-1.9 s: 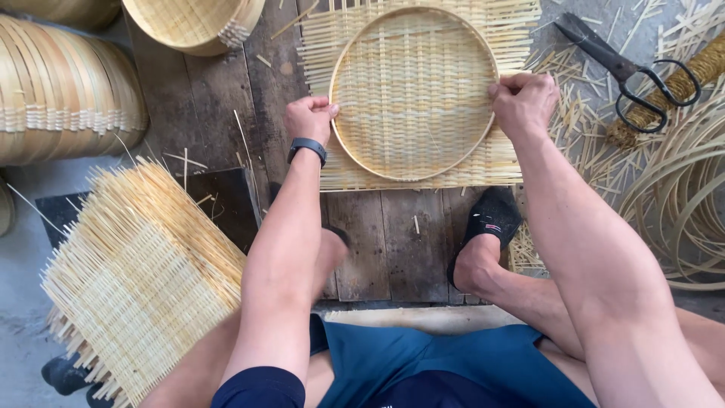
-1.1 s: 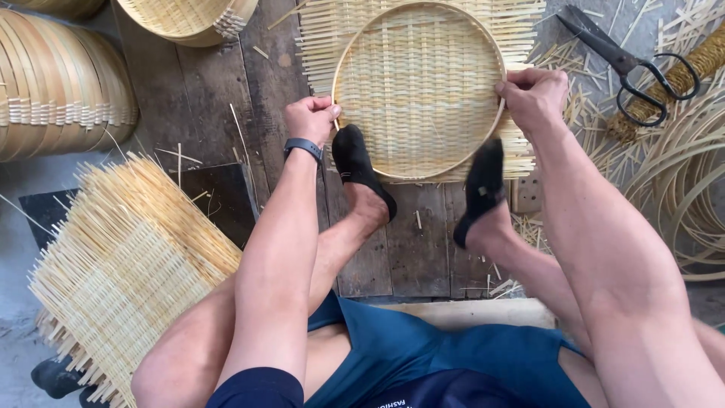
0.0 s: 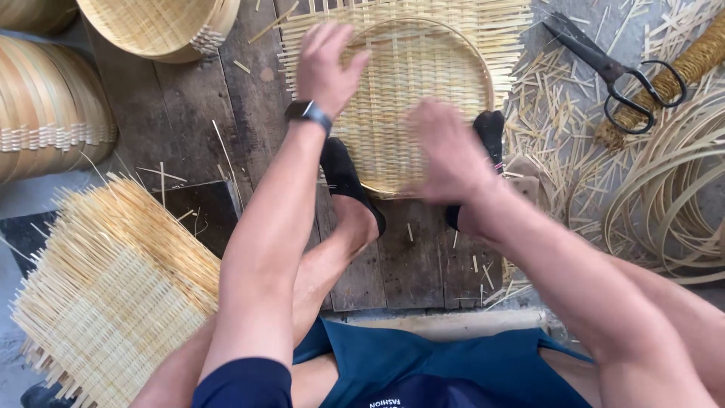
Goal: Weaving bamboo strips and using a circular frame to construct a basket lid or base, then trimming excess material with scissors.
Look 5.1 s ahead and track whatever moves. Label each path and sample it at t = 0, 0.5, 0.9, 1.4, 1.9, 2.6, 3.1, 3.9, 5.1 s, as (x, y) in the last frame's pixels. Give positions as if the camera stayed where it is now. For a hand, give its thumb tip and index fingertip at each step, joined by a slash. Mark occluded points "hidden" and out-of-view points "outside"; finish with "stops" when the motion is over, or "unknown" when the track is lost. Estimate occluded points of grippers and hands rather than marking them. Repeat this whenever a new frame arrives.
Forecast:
round bamboo hoop: (410, 108) (421, 97) (423, 92) (415, 102) (415, 104) (414, 109) (413, 105) (394, 102) (418, 109)
woven bamboo mat: (410, 100) (420, 92) (422, 88) (414, 102) (414, 108) (408, 118) (406, 117) (393, 101) (488, 42)
left hand: (365, 52)/(349, 22) (402, 5)/(388, 8) (404, 2)/outside (403, 14)/(391, 21) (395, 4)/(379, 37) (373, 14)/(361, 10) (324, 53)/(329, 82) (316, 99)/(310, 108) (316, 86)/(321, 87)
right hand: (403, 188)/(413, 109) (390, 206)/(386, 137) (383, 183)/(388, 137) (420, 17)/(424, 21) (452, 22)/(453, 34) outside (331, 39)/(371, 45) (617, 114)/(637, 115) (541, 89)/(511, 95)

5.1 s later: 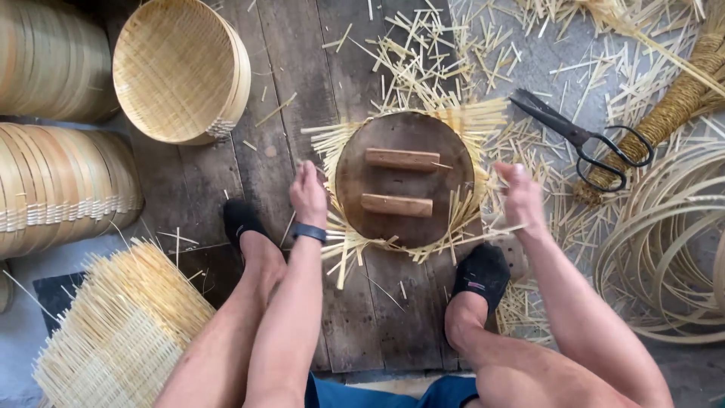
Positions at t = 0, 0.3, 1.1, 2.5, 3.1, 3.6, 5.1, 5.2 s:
round bamboo hoop: (406, 181) (406, 181) (406, 167) (402, 179) (404, 182) (402, 190) stops
woven bamboo mat: (464, 122) (464, 122) (434, 87) (430, 108) (357, 113) (391, 115) (328, 200) (327, 199)
large black scissors: (578, 137) (578, 139) (565, 169) (499, 182) (509, 160) (505, 163) (500, 155) (486, 146)
left hand: (310, 165)/(316, 162) (413, 153)/(357, 165) (437, 184)/(364, 143) (433, 197)/(375, 142) (429, 210)/(385, 143) (416, 225)/(402, 145) (420, 233)/(401, 155) (420, 234)/(401, 155)
right hand: (521, 164)/(496, 166) (572, 178)/(613, 150) (530, 213)/(534, 209) (502, 199)/(522, 200) (521, 167)/(538, 169) (514, 168)/(535, 165) (510, 163)/(531, 156) (495, 160)/(524, 143)

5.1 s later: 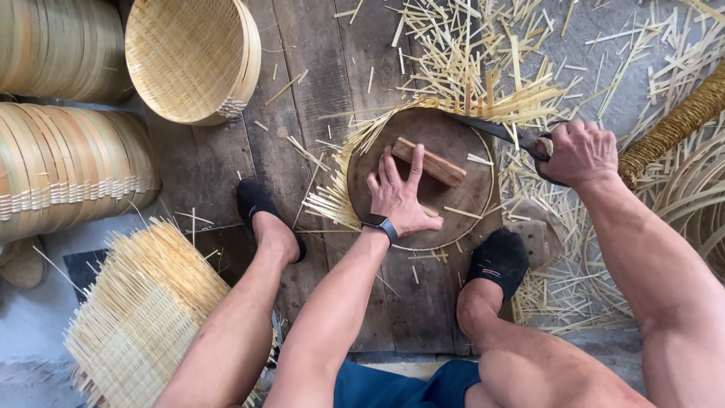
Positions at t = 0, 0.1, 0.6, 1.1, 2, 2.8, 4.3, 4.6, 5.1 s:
woven bamboo mat: (342, 187) (342, 186) (334, 160) (347, 130) (429, 91) (459, 98) hidden hidden hidden
large black scissors: (528, 138) (512, 128) (516, 133) (519, 142) (529, 139) (495, 135) (595, 99) (585, 118) (585, 118)
left hand: (437, 221)/(418, 140) (437, 222)/(418, 140) (467, 189)/(403, 145) (457, 210)/(419, 143) (424, 212)/(443, 164) (422, 211)/(448, 186) (443, 216)/(444, 200) (445, 126)/(441, 116) (462, 130)/(447, 125)
right hand: (539, 147)/(564, 138) (522, 143)/(556, 124) (523, 150)/(555, 111) (527, 155)/(557, 141) (546, 144)/(565, 147) (506, 143)/(531, 109) (577, 131)/(639, 129) (512, 170)/(521, 164) (485, 179)/(491, 183)

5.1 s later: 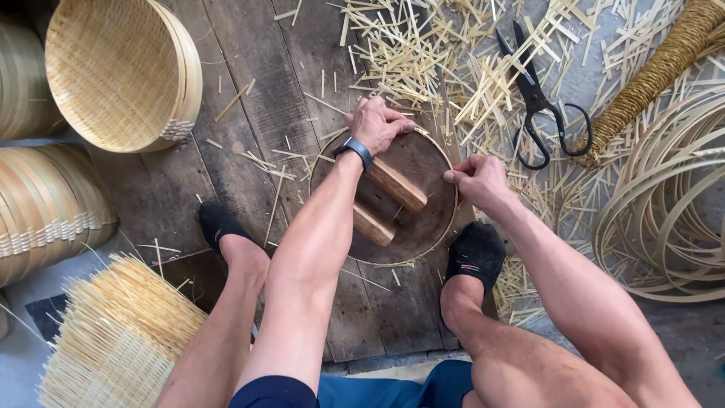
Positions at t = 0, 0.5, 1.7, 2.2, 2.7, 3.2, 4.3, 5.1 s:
round bamboo hoop: (384, 193) (384, 197) (385, 190) (382, 173) (347, 164) (389, 141) (335, 164) (353, 150)
woven bamboo mat: hidden hidden hidden hidden hidden hidden (330, 169) (349, 154)
round wooden mold with two handles: (384, 193) (384, 197) (387, 187) (383, 170) (362, 157) (401, 140) (360, 159) (360, 159)
left hand: (417, 126)/(402, 123) (323, 171)/(316, 166) (330, 221)/(338, 228) (377, 234)/(375, 236) (315, 225)/(306, 200) (339, 147)/(340, 118) (245, 113)/(262, 130) (386, 234)/(399, 206)
right hand: (446, 174)/(453, 177) (444, 198)/(458, 203) (452, 199)/(457, 195) (441, 211)/(440, 209) (372, 203)/(385, 167) (381, 170)/(386, 144) (451, 216)/(432, 214) (444, 241)/(439, 236)

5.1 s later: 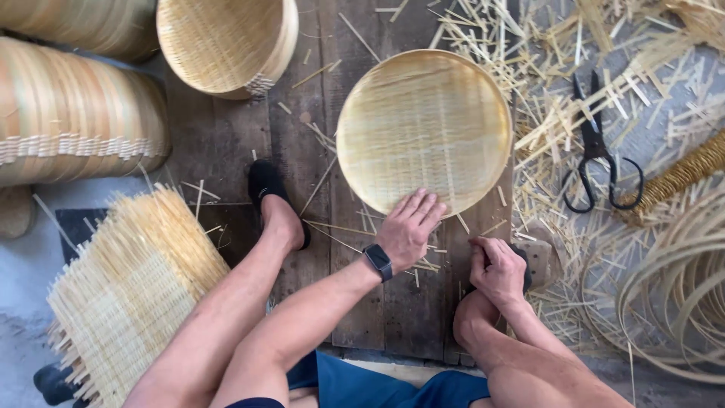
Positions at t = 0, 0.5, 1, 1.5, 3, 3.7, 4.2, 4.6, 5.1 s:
round bamboo hoop: (424, 135) (375, 85) (212, 31) (201, 34) (233, 38) stops
woven bamboo mat: (424, 135) (386, 84) (228, 37) (225, 37) (239, 26) stops
woven bamboo mat: (122, 312) (122, 312) (122, 312) (122, 312) (420, 164) (437, 144) (433, 147) (432, 154) (438, 152)
left hand: (422, 227)/(442, 204) (341, 169)/(357, 158) (250, 90)/(255, 73) (244, 107)/(233, 74) (438, 251)/(451, 223) (353, 156)/(352, 149) (355, 171)/(354, 168) (351, 175)/(350, 173) (403, 204)/(407, 153)
right hand: (476, 247)/(473, 240) (479, 251)/(474, 244) (479, 251)/(474, 245) (479, 248)/(473, 243) (583, 171)/(525, 166) (508, 162)/(514, 146) (512, 168)/(514, 151) (505, 171)/(510, 155) (512, 168)/(518, 153)

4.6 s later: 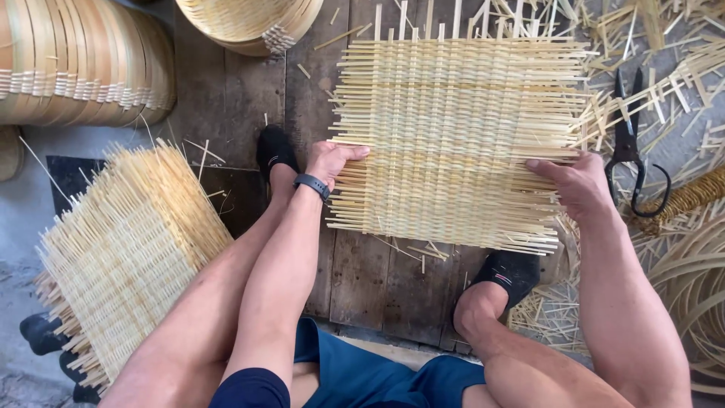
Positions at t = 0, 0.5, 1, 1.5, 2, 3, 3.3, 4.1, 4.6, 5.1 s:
round bamboo hoop: hidden hidden hidden outside outside (532, 254) (498, 80) (467, 183) (449, 100) (435, 136)
left hand: (366, 151)/(364, 149) (418, 188)/(432, 134) (428, 232)/(453, 168) (428, 235)/(451, 169) (456, 214)/(456, 148) (433, 91)/(456, 174) (339, 80)/(376, 78) (378, 105)/(391, 127) (323, 105)/(348, 87) (359, 141)/(353, 129)
right hand: (529, 165)/(536, 149) (537, 163)/(544, 148) (567, 164)/(587, 153) outside outside (463, 144)/(510, 154) outside/(630, 78) (576, 106)/(559, 138) (565, 123)/(560, 110) (520, 149)/(526, 128)

